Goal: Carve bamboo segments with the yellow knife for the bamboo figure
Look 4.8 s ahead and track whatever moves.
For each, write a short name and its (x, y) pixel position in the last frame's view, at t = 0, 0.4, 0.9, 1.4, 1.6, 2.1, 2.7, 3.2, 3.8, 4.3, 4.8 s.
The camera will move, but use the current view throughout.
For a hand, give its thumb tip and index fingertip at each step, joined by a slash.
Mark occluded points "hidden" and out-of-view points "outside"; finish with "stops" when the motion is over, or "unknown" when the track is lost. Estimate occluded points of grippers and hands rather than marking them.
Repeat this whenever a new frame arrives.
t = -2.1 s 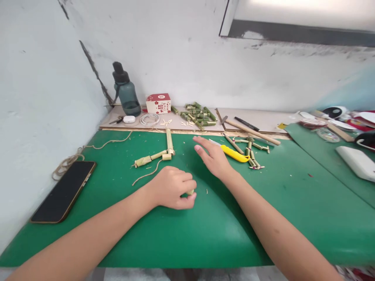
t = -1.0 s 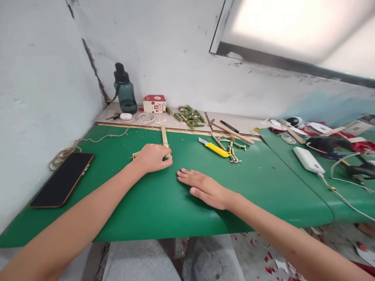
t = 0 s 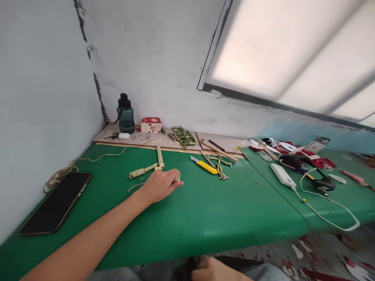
yellow utility knife: (205, 165) (203, 164) (203, 165) (192, 158) (193, 160) (191, 165) stops
short green bamboo segment: (177, 179) (180, 163) (174, 158) (173, 159) (176, 159) (178, 160) (180, 161) (181, 162) (179, 161) stops
left hand: (183, 181)/(179, 179) (185, 158)/(186, 163) (178, 157)/(178, 157) (177, 157)/(178, 160) (178, 157)/(179, 164) (179, 158)/(181, 167) (184, 161)/(184, 166) (182, 160)/(181, 161) (179, 158)/(178, 158) (180, 158)/(177, 159) (178, 158)/(178, 162)
right hand: outside/(172, 280) (201, 158)/(196, 156) (198, 164)/(200, 161) (190, 156)/(189, 150) (191, 161)/(188, 156) (187, 164)/(186, 165) (188, 163)/(187, 163) (186, 164)/(186, 164) stops

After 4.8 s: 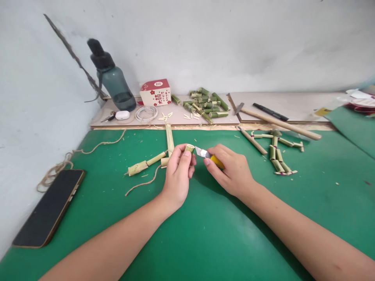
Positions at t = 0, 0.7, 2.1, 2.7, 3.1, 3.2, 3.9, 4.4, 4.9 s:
yellow utility knife: (216, 161) (215, 164) (219, 158) (227, 153) (228, 156) stops
short green bamboo segment: (189, 151) (193, 156) (188, 152) (179, 151) (181, 151) (182, 152) (156, 147) (113, 139) (88, 139)
left hand: (192, 147)/(194, 152) (209, 160)/(203, 149) (193, 151)/(195, 150) (183, 166)/(175, 136) (189, 180)/(174, 139) (190, 182)/(174, 139) (163, 155)/(150, 138) (126, 144)/(108, 131) (90, 138)/(88, 128)
right hand: (206, 158)/(206, 158) (206, 162)/(203, 160) (208, 156)/(208, 153) (206, 156)/(201, 144) (197, 175)/(190, 170) (195, 177)/(190, 171) (192, 179)/(184, 160) (185, 169)/(187, 141) outside

